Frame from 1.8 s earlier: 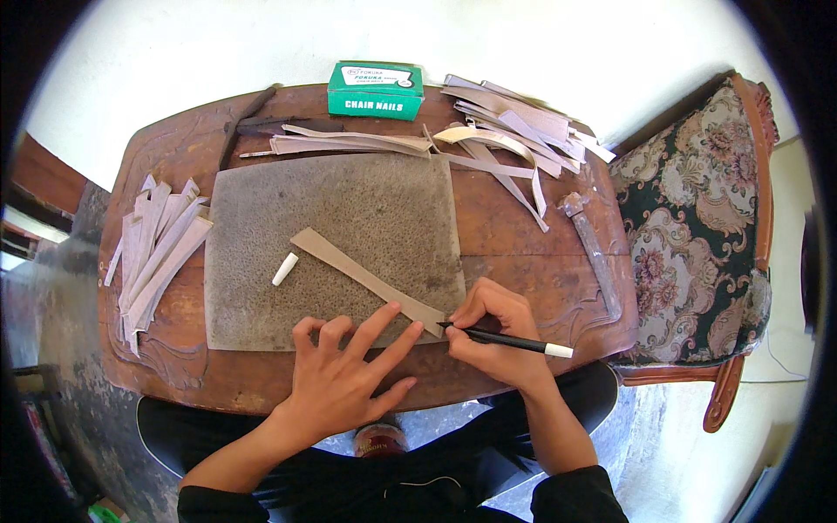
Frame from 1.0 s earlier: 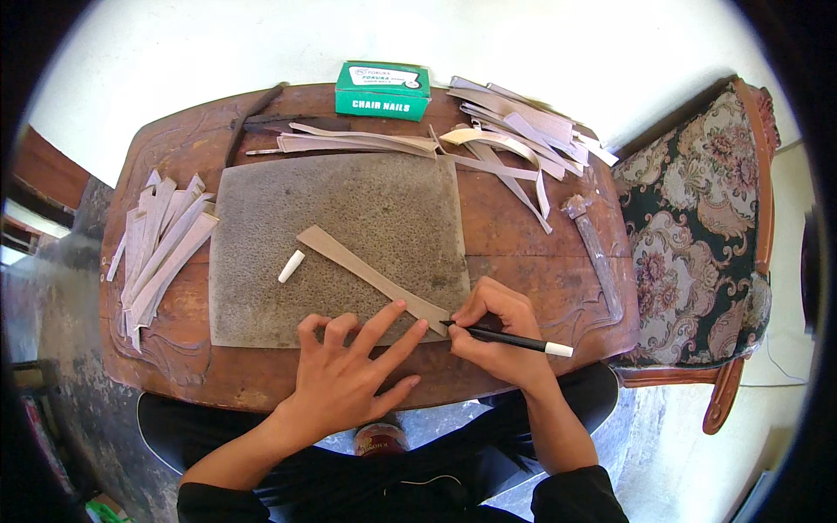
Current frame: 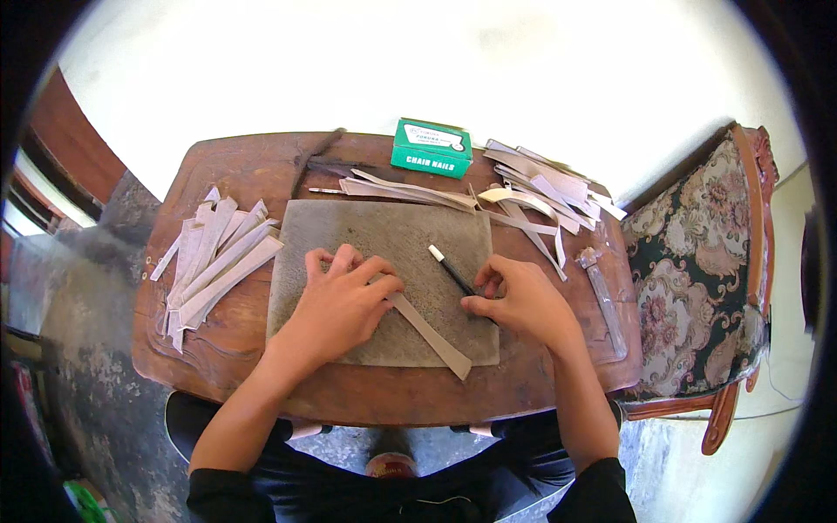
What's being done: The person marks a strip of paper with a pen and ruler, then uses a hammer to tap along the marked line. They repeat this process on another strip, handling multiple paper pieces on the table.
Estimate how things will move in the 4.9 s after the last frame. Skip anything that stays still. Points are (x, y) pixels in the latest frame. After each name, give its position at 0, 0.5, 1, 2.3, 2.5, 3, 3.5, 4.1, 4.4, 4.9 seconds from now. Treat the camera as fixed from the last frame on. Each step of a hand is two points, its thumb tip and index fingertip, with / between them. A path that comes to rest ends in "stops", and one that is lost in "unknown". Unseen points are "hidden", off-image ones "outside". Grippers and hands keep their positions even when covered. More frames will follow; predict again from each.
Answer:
tan flared paper strip: (398, 302) (408, 276) (414, 185) (408, 191) stops
tan flared paper strip: hidden hidden hidden (545, 192) (545, 192) (541, 201) (559, 189) (529, 186) (549, 205) (414, 291)
left hand: (386, 306)/(395, 289) (372, 273)/(380, 256) (375, 190)/(381, 177) (502, 189)/(503, 181) (522, 178)/(521, 174) (521, 190)/(523, 178) (537, 169)/(533, 168) (496, 171)/(492, 168) (502, 182)/(499, 178) (370, 257)/(369, 249)
right hand: (466, 308)/(484, 291) (446, 303)/(454, 284) (445, 193)/(444, 185) (581, 209)/(580, 202) (583, 210)/(579, 203) (564, 223)/(565, 219) (581, 206)/(581, 200) (565, 199)/(567, 203) (583, 220)/(577, 220) (462, 338)/(459, 318)

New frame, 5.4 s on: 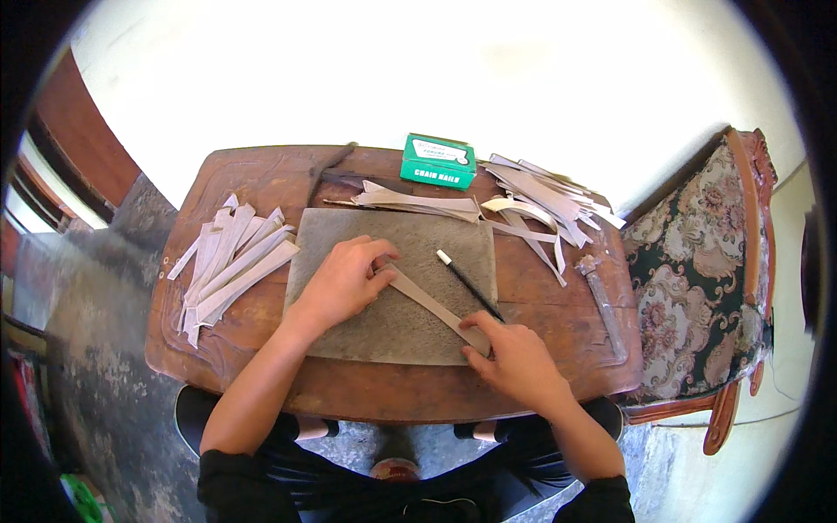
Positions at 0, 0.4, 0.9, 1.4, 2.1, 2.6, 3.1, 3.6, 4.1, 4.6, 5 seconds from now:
tan flared paper strip: (429, 302) (424, 302) (437, 304) (437, 303) (409, 297) (371, 278) stops
black pen with white end: (469, 285) (469, 285) (465, 281) (470, 270) (460, 300) (458, 285) (448, 286) stops
white pen cap: (354, 294) (347, 289) (339, 283) (333, 282) stops
left hand: (393, 274)/(393, 258) (389, 282)/(389, 263) (340, 298)/(341, 277) (397, 313)/(406, 276) (389, 328)/(393, 296) (385, 333)/(382, 297) stops
right hand: (468, 349)/(467, 327) (472, 355)/(467, 330) (476, 301)/(477, 288) (482, 289)/(481, 275) (426, 285)/(441, 283) (410, 286)/(423, 277) (400, 287)/(409, 273) (396, 290)/(411, 283) stops

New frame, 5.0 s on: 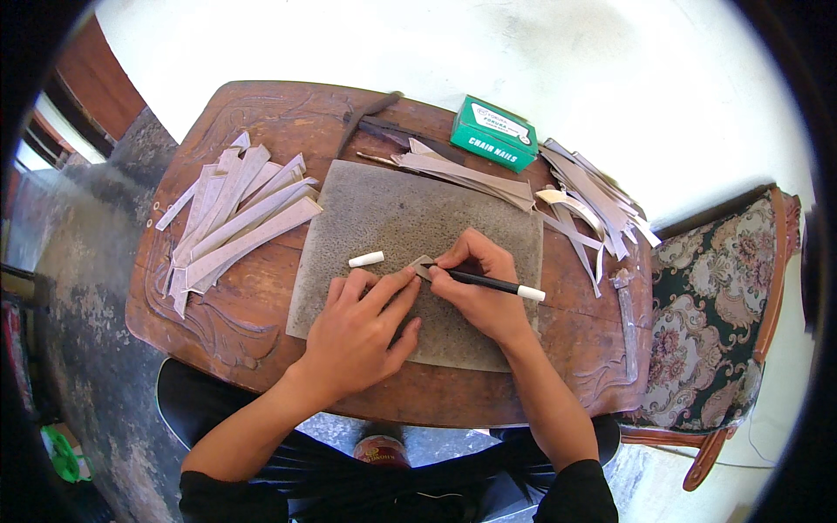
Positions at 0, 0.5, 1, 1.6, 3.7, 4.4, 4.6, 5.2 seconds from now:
black pen with white end: (485, 281) (498, 291) (493, 288) (491, 287) (497, 296) (496, 300) (498, 295) (504, 299)
right hand: (434, 273)/(451, 269) (443, 274)/(458, 267) (440, 278)/(457, 274) (439, 277)/(459, 274) (445, 283)/(461, 282) (445, 287)/(461, 285) (446, 281)/(462, 280) (452, 287)/(469, 285)

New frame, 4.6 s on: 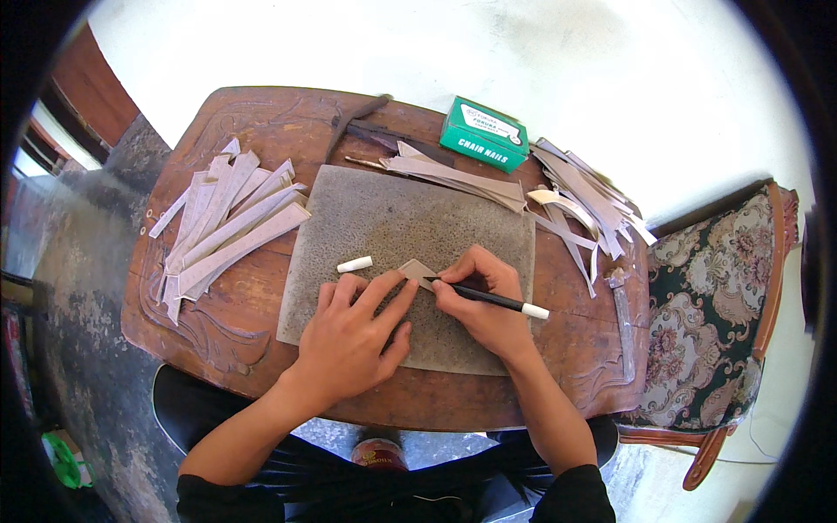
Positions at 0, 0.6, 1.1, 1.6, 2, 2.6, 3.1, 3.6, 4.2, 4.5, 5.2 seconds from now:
black pen with white end: (489, 298) (495, 302) (494, 302) (493, 302) (507, 309) (501, 308) (499, 307) (499, 307) (511, 315) (507, 312) (505, 310)
right hand: (437, 285)/(452, 283) (442, 290)/(460, 288) (441, 292)/(457, 288) (441, 292)/(457, 288) (451, 297)/(468, 293) (448, 297)/(467, 295) (448, 296)/(464, 293) (449, 296)/(466, 294) (457, 299)/(472, 290) (454, 299)/(472, 296) (454, 299)/(470, 296)

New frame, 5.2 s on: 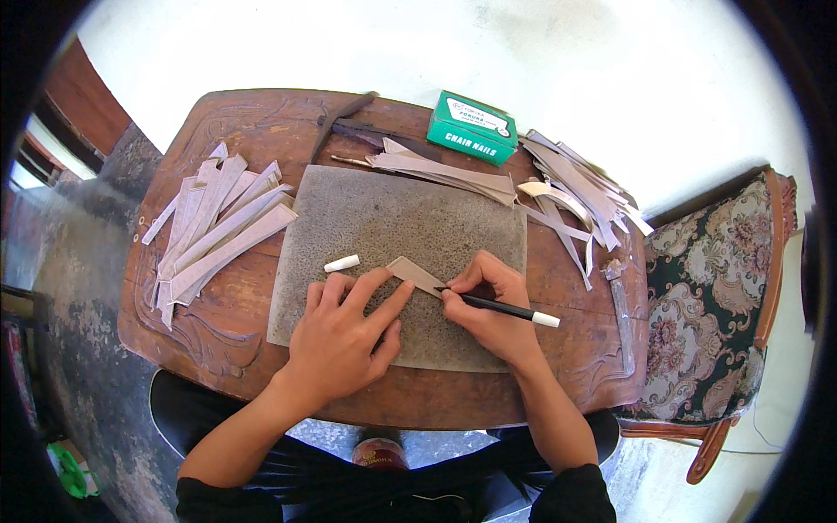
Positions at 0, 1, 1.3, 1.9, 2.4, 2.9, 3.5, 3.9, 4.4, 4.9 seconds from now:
black pen with white end: (498, 306) (502, 306) (510, 299) (505, 309) (503, 310) (502, 311) (503, 311) (512, 322) (510, 317) (508, 317)

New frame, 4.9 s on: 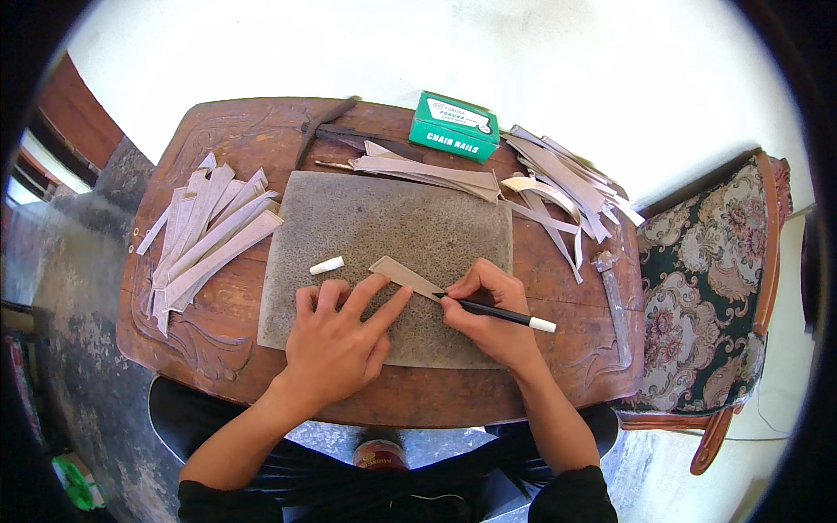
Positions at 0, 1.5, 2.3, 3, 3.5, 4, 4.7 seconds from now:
right hand: (444, 303)/(458, 297) (447, 300)/(462, 299) (447, 309)/(463, 308) (446, 309)/(461, 305) (445, 309)/(460, 303) (453, 310)/(469, 308) (453, 313)/(469, 312)

